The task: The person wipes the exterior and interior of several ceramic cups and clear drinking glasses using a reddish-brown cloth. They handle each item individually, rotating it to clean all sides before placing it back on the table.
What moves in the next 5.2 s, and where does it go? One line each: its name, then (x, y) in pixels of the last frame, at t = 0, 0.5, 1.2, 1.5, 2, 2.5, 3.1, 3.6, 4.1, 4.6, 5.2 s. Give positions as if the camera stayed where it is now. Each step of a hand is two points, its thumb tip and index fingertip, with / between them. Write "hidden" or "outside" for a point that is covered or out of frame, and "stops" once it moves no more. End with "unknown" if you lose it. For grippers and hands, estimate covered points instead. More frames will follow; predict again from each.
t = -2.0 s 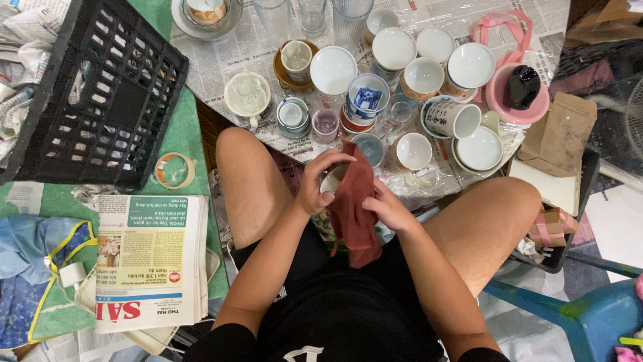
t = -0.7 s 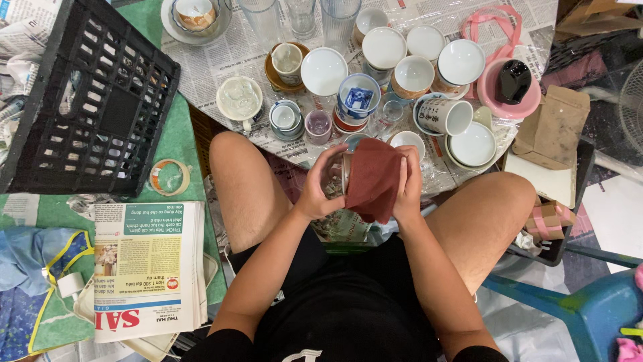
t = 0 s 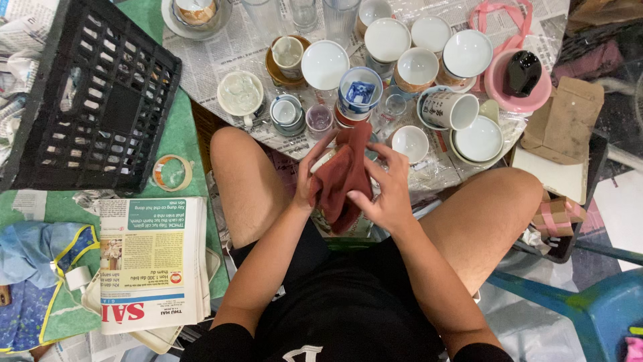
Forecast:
reddish-brown cloth: (344, 179) (350, 169) (354, 179) (354, 190) (351, 216) (351, 195) (357, 181) (359, 198) (357, 216) (365, 193) (363, 183)
white and brown ceramic cup with lettering: (334, 165) (325, 161) (335, 159) (342, 163) (337, 179) (340, 172) (345, 167) (343, 173) (344, 180) (351, 176) (348, 169)
left hand: (324, 166)/(335, 135) (321, 167)/(341, 143) (324, 171)/(330, 140) (337, 181)/(339, 144) (345, 196)/(356, 162) (344, 184)/(344, 152) (347, 170)/(342, 152) (346, 184)/(345, 154) (345, 196)/(358, 165) (357, 187)/(356, 159) (344, 178)/(345, 148)
right hand: (347, 194)/(359, 154) (348, 181)/(391, 144) (341, 195)/(356, 148) (347, 196)/(360, 152) (358, 178)/(351, 164) (340, 208)/(350, 147) (345, 199)/(360, 148) (343, 212)/(345, 171) (356, 206)/(343, 196) (354, 211)/(361, 149) (346, 194)/(358, 149)

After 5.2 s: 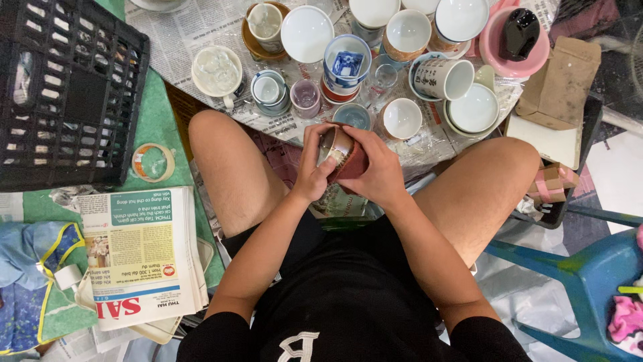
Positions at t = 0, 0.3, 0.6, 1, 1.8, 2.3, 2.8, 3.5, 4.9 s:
reddish-brown cloth: (353, 163) (363, 154) (358, 165) (363, 164) (352, 175) (359, 185) (332, 160) (340, 178) (374, 158)
white and brown ceramic cup with lettering: (337, 149) (342, 148) (337, 154) (342, 151) (335, 150) (340, 162) hidden hidden (339, 161)
left hand: (332, 159)/(332, 127) (324, 145)/(337, 128) (325, 146)/(347, 137) (339, 159)/(332, 134) (333, 165)/(330, 118) (354, 166)/(359, 144) (341, 174)/(351, 146) (350, 191)/(350, 159) (352, 187)/(343, 137)
right hand: (335, 175)/(346, 127) (359, 163)/(387, 119) (370, 157)/(386, 132) (384, 135)/(376, 133) (362, 151)/(355, 138) (351, 151)/(350, 134) (345, 161)/(357, 115) (350, 202)/(345, 159) (401, 143)/(392, 132)

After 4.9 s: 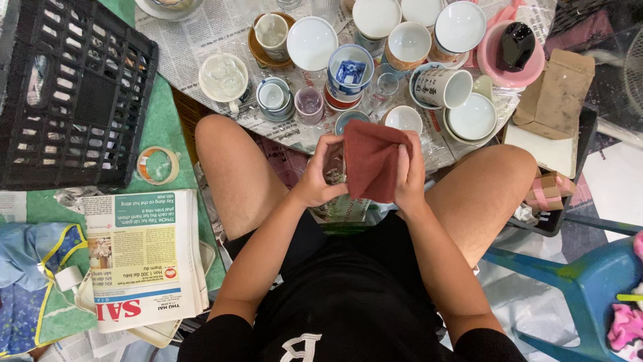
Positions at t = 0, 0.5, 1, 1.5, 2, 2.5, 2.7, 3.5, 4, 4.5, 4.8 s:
reddish-brown cloth: (375, 161) (377, 156) (368, 160) (381, 164) (366, 156) (379, 160) (380, 157) (386, 157) (379, 155) (382, 160) (385, 152)
white and brown ceramic cup with lettering: (341, 163) (343, 163) (346, 164) (348, 165) (338, 151) (347, 157) (349, 156) (355, 156) (346, 156) (352, 162) (351, 153)
left hand: (353, 189)/(345, 140) (347, 169)/(350, 138) (337, 166)/(347, 143) (351, 189)/(348, 137) (340, 157)/(350, 142) (353, 185)/(348, 130) (353, 183)/(348, 130) (353, 180)/(346, 130) (336, 165)/(346, 138) (354, 188)/(351, 138) (351, 180)/(343, 124)
right hand: (401, 147)/(393, 135) (406, 150)/(403, 135) (395, 156)/(392, 145) (407, 146)/(399, 136) (392, 158)/(393, 148) (405, 147)/(401, 135) (406, 144)/(401, 132) (414, 144)/(409, 131) (406, 145)/(400, 135) (410, 146)/(404, 133) (413, 138)/(408, 125)

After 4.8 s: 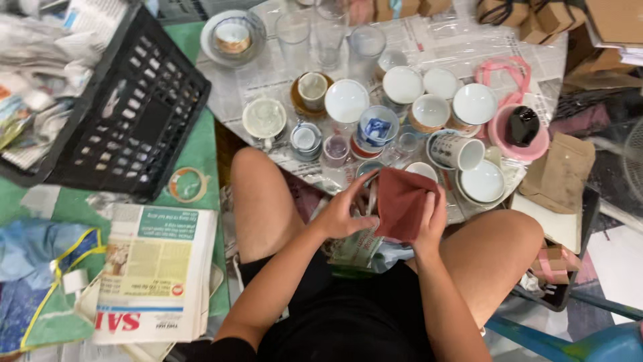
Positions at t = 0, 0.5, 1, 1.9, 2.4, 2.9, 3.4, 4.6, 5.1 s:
reddish-brown cloth: (403, 204) (389, 208) (388, 207) (393, 209) (393, 209) (396, 207) (393, 207) (395, 205) (368, 211)
white and brown ceramic cup with lettering: (375, 200) hidden hidden (363, 202) (366, 200) (372, 206) (366, 202) (367, 203) (362, 203)
left hand: (372, 224)/(369, 174) (364, 202)/(364, 182) (362, 198)/(371, 192) (360, 201)/(367, 194) (367, 219)/(369, 185) (369, 227)/(374, 187) (369, 222)/(368, 183) (370, 225)/(369, 183) (357, 205)/(356, 188)
right hand: (430, 195)/(426, 182) (415, 199)/(411, 188) (413, 203)/(412, 192) (418, 203)/(415, 192) (419, 202)/(415, 191) (424, 197)/(418, 187) (421, 199)/(415, 189) (422, 199)/(417, 189) (359, 231)/(392, 185)

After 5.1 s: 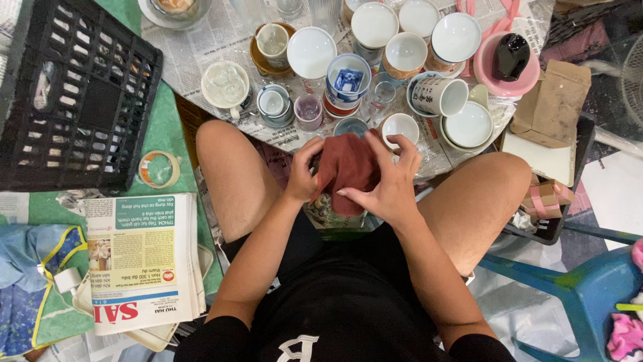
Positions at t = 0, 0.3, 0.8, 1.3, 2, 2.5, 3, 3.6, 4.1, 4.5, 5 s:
reddish-brown cloth: (348, 171) (338, 180) (341, 192) (338, 159) (349, 180) (362, 185) (350, 197) (351, 177) (329, 168) (354, 170) (365, 177)
white and brown ceramic cup with lettering: (341, 163) (338, 164) (333, 166) (336, 144) (332, 164) (336, 167) (338, 180) (335, 164) (336, 160) (337, 157) (344, 167)
left hand: (336, 165)/(335, 147) (340, 169)/(331, 142) (327, 196)/(344, 147) (320, 150)/(340, 141) (349, 182)/(337, 151) (349, 204)/(341, 151) (345, 215)/(352, 167) (343, 171)/(338, 147) (311, 147)/(343, 151) (339, 166)/(334, 142) (355, 191)/(340, 145)
right hand: (340, 193)/(370, 139) (339, 200)/(353, 155) (337, 210)/(338, 172) (336, 188)/(349, 152) (379, 152)/(364, 156) (383, 155)/(367, 162) (351, 207)/(346, 195) (338, 199)/(348, 160) (334, 197)/(341, 162) (377, 151)/(367, 142) (391, 144)/(373, 144)

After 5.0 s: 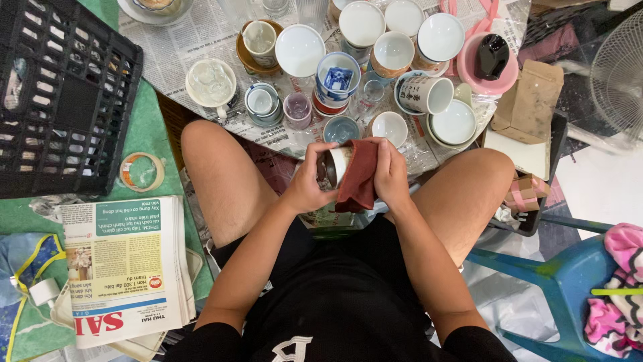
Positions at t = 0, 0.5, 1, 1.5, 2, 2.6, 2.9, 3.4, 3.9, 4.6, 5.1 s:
reddish-brown cloth: (359, 176) (356, 196) (331, 196) (325, 193) (327, 188) (328, 186) (327, 186) (344, 174) (277, 191) (302, 187) (318, 219)
white and brown ceramic cup with lettering: (336, 167) (319, 166) (116, 32) (166, 28) (159, 38) (149, 44) stops
clear drinking glass: outside outside outside outside outside outside outside (262, 195) (267, 178) (274, 154) (295, 169)
left hand: (349, 190)/(333, 144) (316, 198)/(311, 142) (90, 35)/outside (171, 34)/outside (166, 41)/outside outside outside (206, 155)/(235, 125) (295, 164)/(313, 151) (265, 168)/(282, 138) (293, 174)/(312, 157)
right hand: (383, 142)/(365, 143) (357, 163)/(346, 164) (351, 165)/(334, 168) (343, 171)/(325, 175) (345, 167)/(328, 171) (347, 168)/(329, 168) (349, 170)/(331, 170) (370, 153)/(337, 143) (290, 213)/(275, 176) (316, 199)/(319, 153) (298, 187)/(292, 177)

